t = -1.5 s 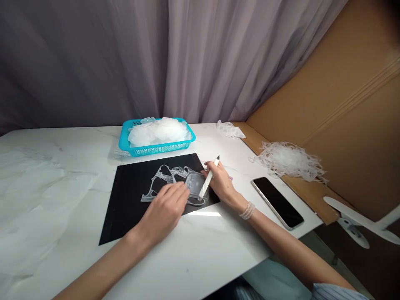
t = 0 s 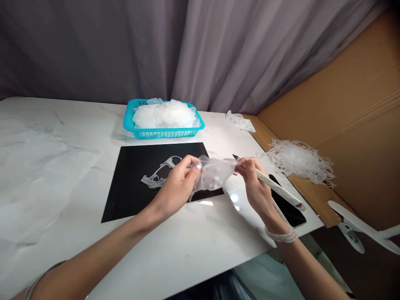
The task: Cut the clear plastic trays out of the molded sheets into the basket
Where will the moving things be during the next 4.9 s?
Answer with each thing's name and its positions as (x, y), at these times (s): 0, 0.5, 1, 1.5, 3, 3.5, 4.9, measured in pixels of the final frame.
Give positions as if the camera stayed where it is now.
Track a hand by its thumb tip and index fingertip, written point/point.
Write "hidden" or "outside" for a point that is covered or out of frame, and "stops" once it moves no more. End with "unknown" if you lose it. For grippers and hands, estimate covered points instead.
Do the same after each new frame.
white craft knife: (270, 182) (299, 154) (206, 151) (189, 167) (206, 141) (231, 144) (201, 149)
clear molded plastic sheet: (191, 172) (228, 207) (185, 181) (181, 185) (190, 180) (184, 174) (188, 184)
clear plastic tray: (216, 172) (227, 169) (172, 160) (170, 160) (182, 153) (194, 141) (157, 167)
left hand: (200, 165)/(202, 172) (199, 166)/(208, 172) (167, 182)/(172, 167) (172, 188)/(172, 171) (169, 187)/(173, 169) (165, 159)/(172, 162) (150, 154)/(165, 152)
right hand: (248, 158)/(237, 165) (230, 142)/(253, 148) (186, 140)/(181, 141) (170, 166)/(168, 171) (193, 139)/(190, 140) (209, 136)/(203, 134) (176, 151)/(192, 150)

